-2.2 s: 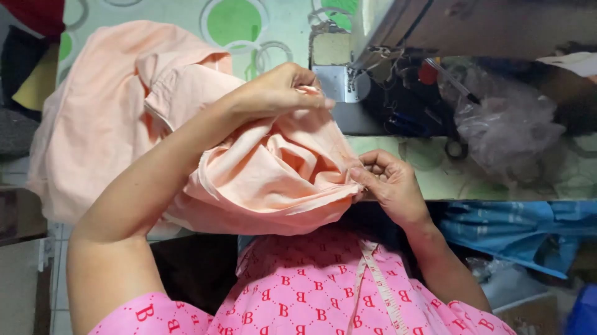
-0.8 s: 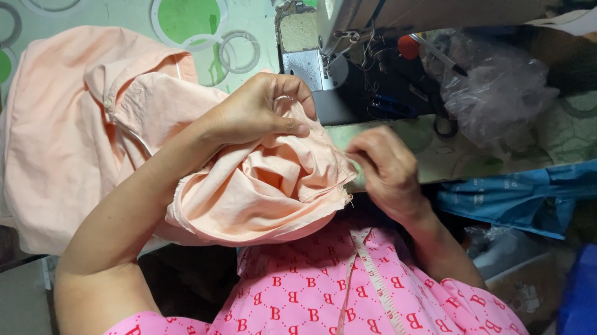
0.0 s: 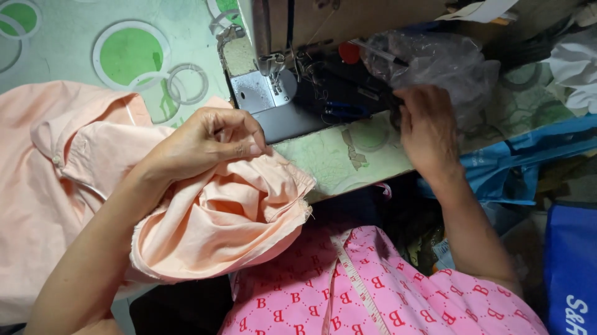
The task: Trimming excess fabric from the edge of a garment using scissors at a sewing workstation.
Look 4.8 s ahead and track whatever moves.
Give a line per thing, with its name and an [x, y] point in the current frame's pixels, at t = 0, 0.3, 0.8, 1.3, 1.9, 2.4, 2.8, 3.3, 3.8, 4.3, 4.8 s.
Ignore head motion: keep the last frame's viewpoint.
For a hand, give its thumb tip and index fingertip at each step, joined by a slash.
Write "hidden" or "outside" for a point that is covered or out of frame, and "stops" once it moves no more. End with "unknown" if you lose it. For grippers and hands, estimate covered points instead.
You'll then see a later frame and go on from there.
peach fabric garment: [140, 191] [143, 191] [128, 197] [127, 188] [132, 182] [130, 180] stops
large dark metal scissors: [370, 95] [373, 94] [374, 101] [399, 126] [376, 189] [356, 203] [348, 195] stops
left hand: [271, 155]/[274, 146] [266, 153]/[272, 149] [262, 161]/[272, 156] [265, 158]/[273, 168] [281, 163]/[279, 142] [282, 162]/[278, 136] [279, 160]/[275, 130] [280, 160]/[271, 128] [280, 162]/[272, 130] [278, 159]/[272, 130] [272, 153]/[273, 130]
right hand: [403, 103]/[396, 91] [406, 119]/[405, 108] [398, 133]/[401, 126] [425, 164]/[417, 164] [392, 235]/[389, 233] [378, 239]/[387, 236] [368, 233]/[380, 228] [367, 233]/[379, 231] [370, 233]/[381, 232] stops

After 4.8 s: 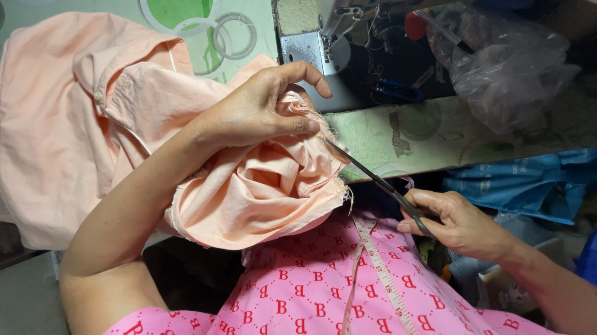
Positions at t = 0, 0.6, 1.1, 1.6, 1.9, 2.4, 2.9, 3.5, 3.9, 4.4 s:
peach fabric garment: [168, 131] [166, 132] [161, 135] [157, 135] [159, 136] [159, 136] [161, 136] [154, 140] [152, 143] [150, 142]
large dark metal scissors: [382, 184] [381, 190] [377, 183] [370, 179] [375, 180] [372, 180] [375, 181] [366, 178] [368, 176] [362, 173]
left hand: [320, 124]/[325, 99] [311, 125]/[320, 94] [316, 130]/[320, 97] [316, 127]/[318, 93] [319, 133]/[320, 98] [312, 127]/[324, 98] [311, 124]/[322, 95] [303, 126]/[310, 88] [299, 125]/[305, 86] [300, 123]/[302, 84]
right hand: [397, 225]/[414, 228] [397, 238]/[409, 231] [390, 228]/[406, 225] [384, 224]/[399, 223] [389, 225]/[409, 225] [385, 226]/[406, 225] [386, 227]/[405, 228] [377, 226]/[393, 224] [379, 223]/[396, 224] [369, 217]/[385, 216]

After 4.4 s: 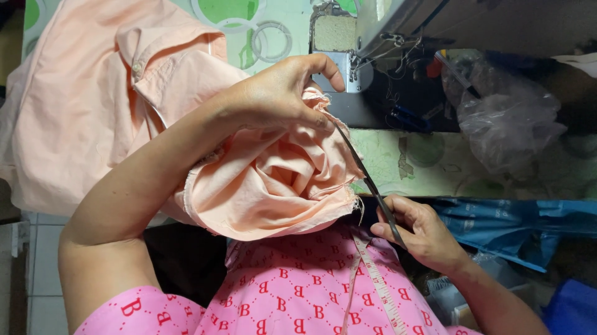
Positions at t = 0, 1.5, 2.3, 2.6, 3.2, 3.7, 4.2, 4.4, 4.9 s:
peach fabric garment: [188, 117] [188, 114] [189, 116] [187, 118] [175, 140] [176, 143] [197, 125] [199, 121] [205, 112]
large dark metal scissors: [371, 185] [371, 171] [369, 163] [367, 156] [377, 152] [377, 159] [377, 163] stops
left hand: [329, 126]/[338, 92] [333, 103]/[336, 70] [329, 103]/[331, 65] [326, 102]/[330, 69] [231, 116]/[226, 105] [274, 81]/[277, 75] [317, 49]/[327, 49] [330, 76]/[318, 46] [338, 71]/[344, 40]
right hand: [372, 228]/[387, 229] [376, 215]/[390, 221] [370, 202]/[386, 206] [368, 201]/[394, 204] [381, 196]/[399, 201] [380, 202]/[401, 205] [383, 209]/[398, 212] [383, 208]/[399, 211] [380, 211]/[397, 216]

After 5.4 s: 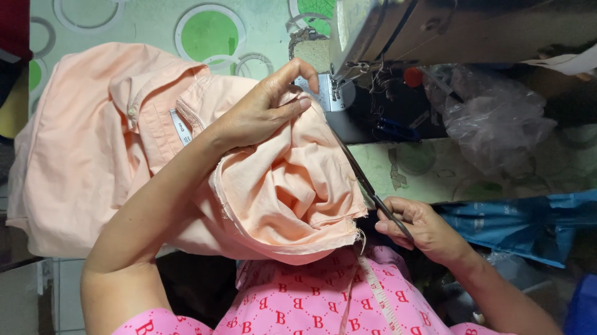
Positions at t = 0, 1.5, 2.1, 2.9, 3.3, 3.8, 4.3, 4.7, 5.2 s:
large dark metal scissors: [366, 184] [356, 176] [353, 172] [349, 162] [352, 160] [353, 160] [346, 153] [348, 155] [347, 150]
left hand: [311, 98]/[316, 94] [317, 114]/[308, 91] [315, 116]/[306, 89] [311, 124]/[308, 83] [307, 107]/[305, 69] [303, 85]/[296, 57] [302, 86]/[295, 54] [293, 76]/[296, 55] [298, 74]/[294, 46]
right hand: [375, 226]/[393, 229] [364, 215]/[375, 220] [358, 211]/[375, 217] [357, 203]/[364, 204] [359, 202]/[367, 205] [359, 205]/[383, 207] [354, 191]/[361, 196] [351, 196]/[372, 198] [351, 191]/[371, 192]

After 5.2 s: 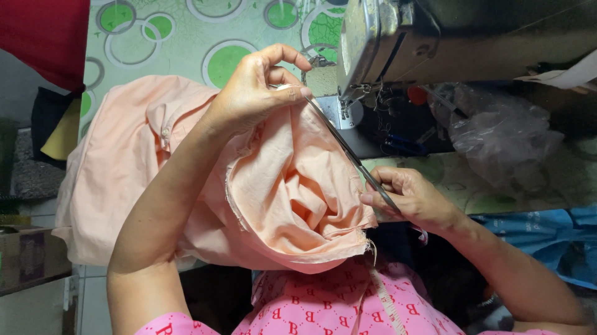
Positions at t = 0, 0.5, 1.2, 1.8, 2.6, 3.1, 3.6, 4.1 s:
peach fabric garment: [216, 174] [214, 184] [193, 215] [215, 186] [207, 180] stops
large dark metal scissors: [356, 162] [372, 166] [378, 181] [384, 194] [381, 191] [379, 189] stops
left hand: [310, 94]/[307, 71] [265, 153]/[248, 135] [208, 128]/[227, 126] [325, 110]/[321, 116] [323, 115]/[333, 119] [333, 125]/[336, 128] [339, 138]/[340, 112] [339, 131]/[333, 103]
right hand: [361, 199]/[380, 201] [375, 203]/[399, 206] [385, 224]/[412, 226] [397, 242]/[414, 244] [394, 239]/[410, 241] [390, 233]/[404, 236] [390, 228]/[397, 233] [385, 226]/[404, 227]

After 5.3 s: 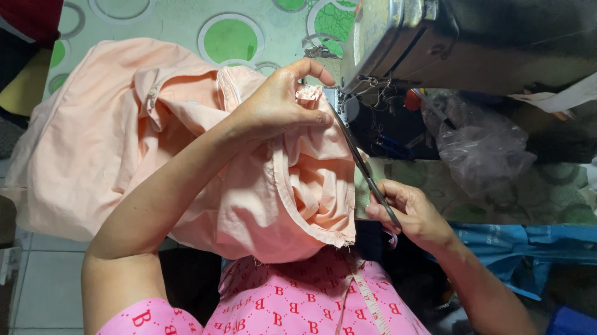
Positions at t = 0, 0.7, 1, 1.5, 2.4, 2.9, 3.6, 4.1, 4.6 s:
left hand: [333, 120]/[332, 87] [326, 114]/[327, 83] [328, 102]/[325, 77] [330, 99]/[325, 69] [327, 101]/[324, 69] [328, 103]/[321, 69] [326, 103]/[324, 68] stops
right hand: [367, 209]/[379, 213] [368, 210]/[380, 212] [365, 206]/[378, 206] [370, 206]/[377, 208] [364, 203]/[377, 204] [368, 201]/[380, 202] [373, 212]/[391, 215] [375, 205]/[380, 207] [369, 205]/[380, 208]

